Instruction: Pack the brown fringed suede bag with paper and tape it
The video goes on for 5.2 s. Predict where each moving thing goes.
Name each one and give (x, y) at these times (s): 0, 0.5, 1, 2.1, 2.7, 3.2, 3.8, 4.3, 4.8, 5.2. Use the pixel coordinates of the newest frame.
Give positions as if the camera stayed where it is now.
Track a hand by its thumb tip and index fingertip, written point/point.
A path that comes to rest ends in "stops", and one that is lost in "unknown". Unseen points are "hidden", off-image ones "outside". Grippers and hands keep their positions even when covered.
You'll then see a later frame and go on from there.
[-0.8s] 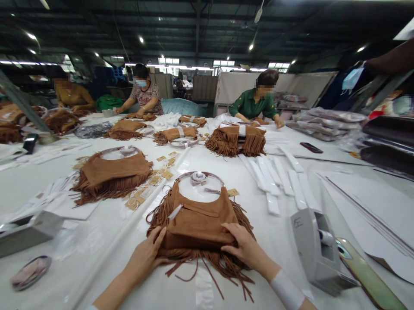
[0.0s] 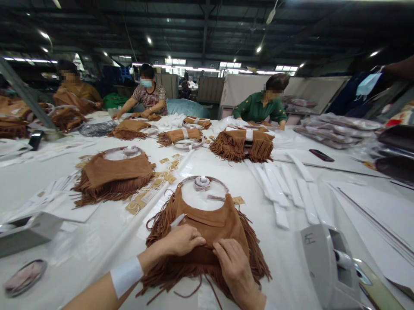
brown fringed suede bag: (206, 232) (205, 232) (205, 235) (197, 239) (201, 238) (201, 237) (203, 238) (203, 240) (205, 237) (205, 236)
left hand: (203, 237)/(195, 245) (202, 254)/(192, 254) (188, 292)/(203, 256) (236, 278)/(234, 262) (223, 260)/(225, 260) (226, 264)/(230, 266) (235, 261)/(236, 258) (242, 270)/(234, 260) (206, 261)/(209, 250) (196, 248)/(193, 247)
right hand: (219, 249)/(213, 242) (212, 235)/(211, 244) (206, 269)/(213, 265) (236, 225)/(241, 228) (244, 227)/(245, 222) (245, 243)/(241, 245) (244, 238)/(241, 241) (241, 245)/(245, 250) (241, 263)/(244, 256) (237, 251)/(234, 245)

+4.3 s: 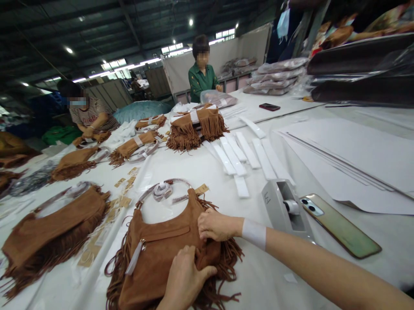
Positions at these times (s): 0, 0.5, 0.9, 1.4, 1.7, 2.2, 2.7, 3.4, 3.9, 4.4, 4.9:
brown fringed suede bag: (168, 251) (165, 250) (165, 249) (163, 251) (161, 253) (162, 253) (154, 254) (161, 253) (167, 249) stops
translucent white paper band: outside outside outside outside (180, 298) outside stops
left hand: (207, 265)/(199, 259) (165, 280)/(166, 265) (155, 270)/(152, 270) (155, 274)/(152, 272) (153, 276)/(150, 274) (150, 282)/(151, 283) (163, 286)/(164, 284) (166, 263)/(166, 272) (174, 269)/(171, 268) (169, 284)/(170, 264) (175, 293)/(171, 283)
right hand: (202, 239)/(207, 242) (199, 263)/(201, 253) (198, 249)/(194, 244) (178, 308)/(174, 301) outside (189, 308)/(183, 302) (180, 274)/(182, 274) (172, 289)/(171, 272) (170, 288)/(171, 279) (184, 284)/(183, 251) (194, 272)/(194, 262)

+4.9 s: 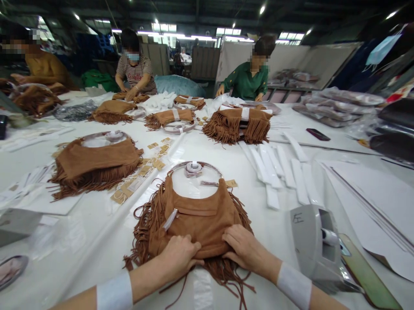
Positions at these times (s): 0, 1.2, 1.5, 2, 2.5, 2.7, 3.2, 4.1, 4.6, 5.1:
left hand: (200, 260)/(194, 250) (176, 263)/(175, 250) (162, 246)/(160, 253) (160, 229)/(152, 227) (188, 283)/(188, 247) (198, 282)/(193, 252) (193, 275)/(192, 253) (183, 246)/(173, 244) (180, 235)/(173, 243) (175, 241)/(169, 241)
right hand: (223, 252)/(224, 244) (217, 253)/(207, 252) (219, 256)/(199, 248) (222, 256)/(201, 248) (220, 262)/(198, 247) (211, 272)/(199, 254) (213, 264)/(202, 257) (207, 249)/(211, 249) (208, 245)/(215, 245) (209, 239)/(215, 242)

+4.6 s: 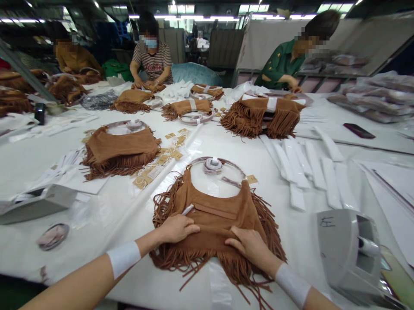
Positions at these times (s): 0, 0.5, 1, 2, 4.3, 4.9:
brown fringed suede bag: (215, 222) (214, 224) (214, 223) (216, 224) (215, 211) (213, 222)
white foam strip: hidden hidden hidden hidden (297, 147) (231, 213)
left hand: (199, 226)/(191, 232) (193, 231)/(187, 230) (196, 225)/(186, 229) (210, 251)/(222, 239) (211, 238)/(223, 235) (214, 247)/(225, 233)
right hand: (226, 239)/(233, 240) (227, 234)/(232, 237) (227, 230)/(234, 240) (226, 225)/(222, 222) (301, 163)/(309, 160) (249, 226)/(245, 218)

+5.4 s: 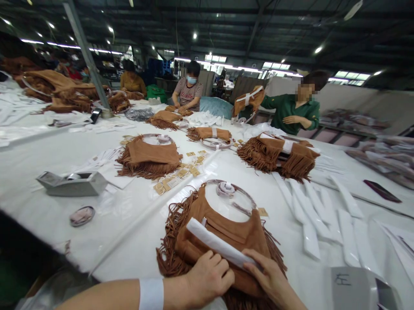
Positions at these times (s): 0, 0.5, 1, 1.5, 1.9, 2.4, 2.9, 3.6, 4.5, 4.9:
brown fringed suede bag: (220, 245) (220, 245) (221, 245) (219, 242) (221, 241) (220, 241) (220, 242) (220, 236) (221, 241) (220, 243)
white foam strip: (223, 246) (217, 253) (225, 259) (224, 256) (225, 254) (226, 253) (225, 251) (222, 244) (228, 247) (227, 250)
translucent white paper band: (217, 309) (217, 309) (217, 309) (217, 309) (217, 309) (217, 309) (217, 309) (226, 210) (233, 191) (225, 233)
left hand: (228, 277)/(226, 275) (220, 276)/(217, 252) (218, 263)/(217, 254) (221, 256)/(216, 254) (222, 251)/(216, 251) (223, 250)/(220, 246) (219, 259)/(228, 255) (220, 258)/(228, 252) (219, 257)/(226, 251) (217, 259)/(225, 255)
right hand: (246, 261)/(240, 254) (237, 261)/(232, 260) (234, 277)/(238, 262) (233, 266)/(239, 268) (231, 257)/(234, 257) (231, 249)/(231, 256) (232, 246)/(231, 252) (226, 203)/(228, 207) (235, 187)/(236, 192) (232, 249)/(225, 246)

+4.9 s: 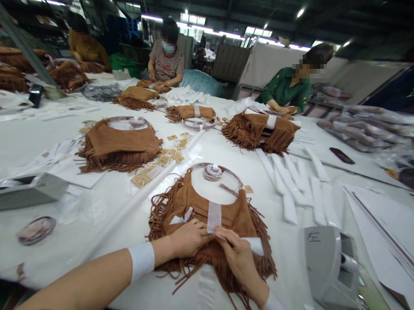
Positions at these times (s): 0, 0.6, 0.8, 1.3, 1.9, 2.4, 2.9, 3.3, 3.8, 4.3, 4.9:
translucent white paper band: (214, 218) (214, 223) (214, 224) (214, 224) (212, 243) (212, 228) stops
left hand: (207, 245)/(215, 240) (205, 244)/(214, 238) (205, 248)/(213, 246) (212, 250)/(219, 242) (206, 248)/(213, 243) (207, 264)/(220, 240) (199, 261)/(217, 242) (195, 261)/(217, 240) (194, 262)/(215, 241) (197, 261)/(215, 240) (199, 261)/(215, 240)
right hand: (221, 235)/(215, 232) (223, 250)/(210, 247) (223, 252)/(210, 248) (221, 261)/(210, 253) (210, 217)/(207, 205) (214, 261)/(216, 236) (246, 273)/(227, 260) (222, 264)/(218, 241) (211, 294)/(205, 288) (220, 292)/(204, 279) (220, 299)/(205, 285)

